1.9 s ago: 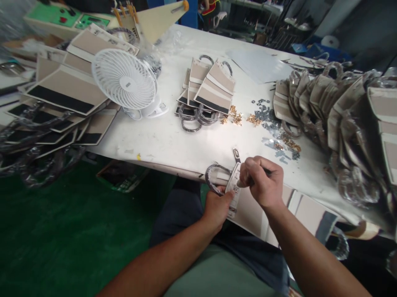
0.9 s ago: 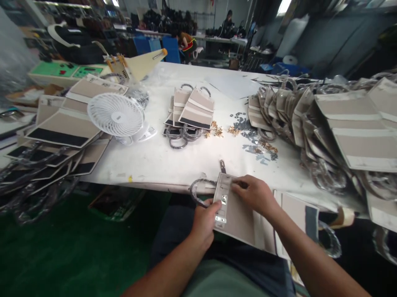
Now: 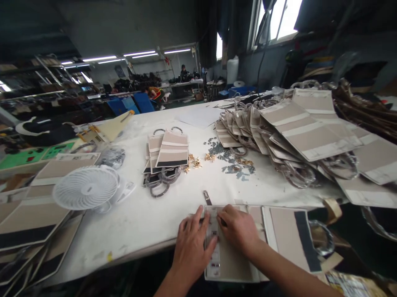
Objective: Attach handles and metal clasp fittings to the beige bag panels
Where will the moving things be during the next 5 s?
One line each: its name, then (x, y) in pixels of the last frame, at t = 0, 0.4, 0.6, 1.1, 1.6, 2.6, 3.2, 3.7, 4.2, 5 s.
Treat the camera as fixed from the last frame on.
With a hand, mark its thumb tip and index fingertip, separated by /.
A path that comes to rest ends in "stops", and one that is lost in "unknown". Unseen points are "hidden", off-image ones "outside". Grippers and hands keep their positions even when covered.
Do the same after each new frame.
beige bag panel with handles: (261, 242) (255, 238) (253, 240) (252, 241) (260, 242) (262, 246) (266, 247) (271, 249) (271, 256) (268, 251)
metal hand tool: (223, 221) (233, 204) (237, 197) (246, 179) (249, 179) (219, 209) (227, 192) (224, 203) (203, 197) (199, 197)
small silver backing plate: hidden hidden hidden hidden hidden (209, 212) (214, 211) (215, 217) (215, 218) hidden
left hand: (210, 235)/(210, 213) (208, 230)/(210, 212) (210, 229)/(212, 212) (209, 232)/(211, 211) (209, 230)/(210, 213) (207, 218)/(207, 209) (212, 212)/(212, 211) stops
right hand: (222, 218)/(221, 221) (222, 221)/(217, 220) (219, 220)/(217, 218) (240, 183)/(237, 181) (242, 184)/(242, 185) (215, 214)/(217, 214) (212, 193)/(217, 198) (231, 178)/(238, 193) (192, 190)/(205, 202) (188, 198)/(199, 209)

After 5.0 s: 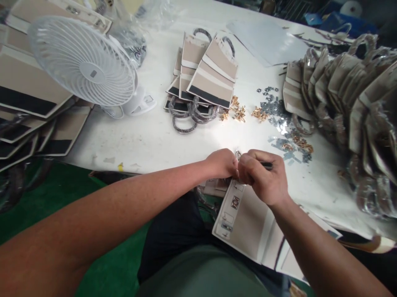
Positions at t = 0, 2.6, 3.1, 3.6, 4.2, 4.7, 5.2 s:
beige bag panel with handles: (273, 233) (24, 84) (18, 53) stops
beige bag panel with burgundy front: (214, 73) (214, 73) (216, 73) outside outside outside (204, 228)
metal hand tool: (261, 166) hidden hidden hidden (361, 283) outside (271, 253)

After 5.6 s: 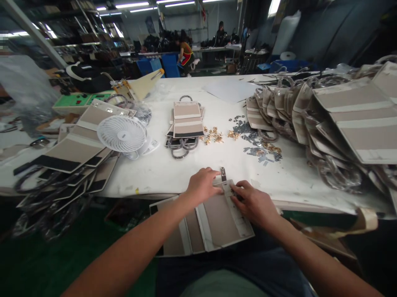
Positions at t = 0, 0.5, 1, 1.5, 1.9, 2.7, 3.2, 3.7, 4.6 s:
beige bag panel with burgundy front: (202, 223) (201, 217) (197, 216) (195, 217) (195, 218) (196, 218) (195, 221) (195, 213) (192, 199)
metal hand tool: hidden hidden hidden hidden hidden (230, 179) (231, 185) (229, 140) (243, 132)
small silver backing plate: hidden hidden hidden hidden (268, 158) (222, 186) (223, 185) hidden hidden
left hand: (221, 192)/(221, 177) (220, 198)/(223, 185) (218, 198)/(223, 183) (218, 199)/(223, 185) (218, 199)/(222, 185) (221, 199)/(222, 185) (222, 190)/(224, 188) (219, 189)/(221, 188) (217, 185)/(219, 185)
right hand: (233, 195)/(229, 185) (232, 193)/(228, 183) (231, 192)/(226, 182) (235, 187)/(230, 179) (271, 159)/(270, 158) (226, 186)/(222, 188) (228, 185)/(228, 186) (225, 144)/(225, 144) (242, 138)/(241, 137)

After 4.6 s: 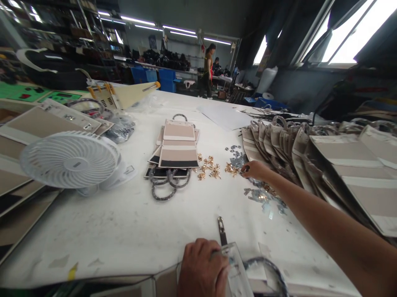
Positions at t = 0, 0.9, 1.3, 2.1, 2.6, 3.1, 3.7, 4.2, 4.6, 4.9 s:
beige bag panel with burgundy front: (180, 285) (179, 296) outside outside outside outside outside outside outside outside
metal hand tool: (246, 169) (252, 168) (272, 248) outside outside outside outside (258, 277) (258, 275) (251, 270)
small metal clasp washer: hidden (247, 174) (256, 261) outside outside outside outside stops
left hand: (222, 262)/(227, 264) (220, 264)/(228, 266) (232, 269)/(232, 269) (235, 273)/(233, 271) (236, 273)/(234, 273) (235, 273)/(234, 273) (233, 269)/(233, 268) (234, 266)/(233, 266) (235, 266)/(233, 265) (230, 265)/(228, 254)
right hand: (244, 176)/(242, 173) (249, 175)/(248, 173) (259, 260)/(255, 254) outside outside outside (310, 274)/outside (270, 242)/(276, 268) (272, 235)/(280, 260) (235, 254)/(248, 281)

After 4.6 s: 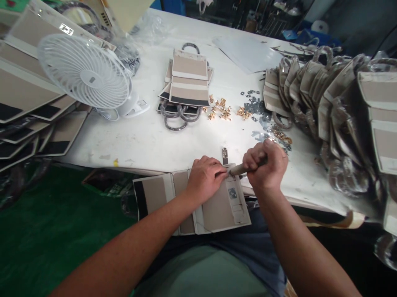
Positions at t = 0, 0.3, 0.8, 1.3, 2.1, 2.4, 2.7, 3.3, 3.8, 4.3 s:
beige bag panel with burgundy front: (191, 202) (190, 205) (193, 209) (196, 212) (200, 214) (200, 211) (198, 210) (198, 206) (198, 202) (195, 204)
metal hand tool: (244, 167) (240, 160) (248, 161) (231, 163) (251, 163) (254, 162) (255, 163) (256, 166) (265, 190) (253, 194)
right hand: (265, 139)/(266, 160) (229, 148)/(236, 168) (232, 147)/(239, 170) (213, 157)/(228, 175) (246, 143)/(252, 165) (243, 150)/(248, 169) (243, 151)/(248, 170) (246, 149)/(251, 169) (284, 163)/(281, 179) (240, 183)/(249, 200)

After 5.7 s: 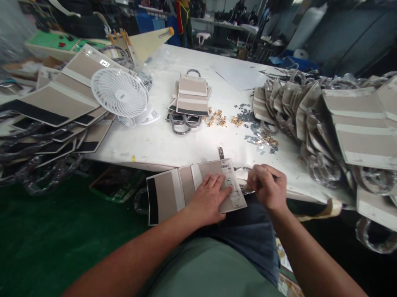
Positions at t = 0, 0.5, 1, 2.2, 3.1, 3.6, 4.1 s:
beige bag panel with burgundy front: (194, 192) (193, 198) (181, 239) (220, 218) (223, 241) (225, 253) (226, 257)
metal hand tool: (253, 185) (266, 199) (292, 227) (317, 191) hidden hidden hidden
left hand: (225, 214)/(233, 187) (227, 218)/(234, 193) (158, 251)/(169, 198) (169, 189)/(191, 175) unknown

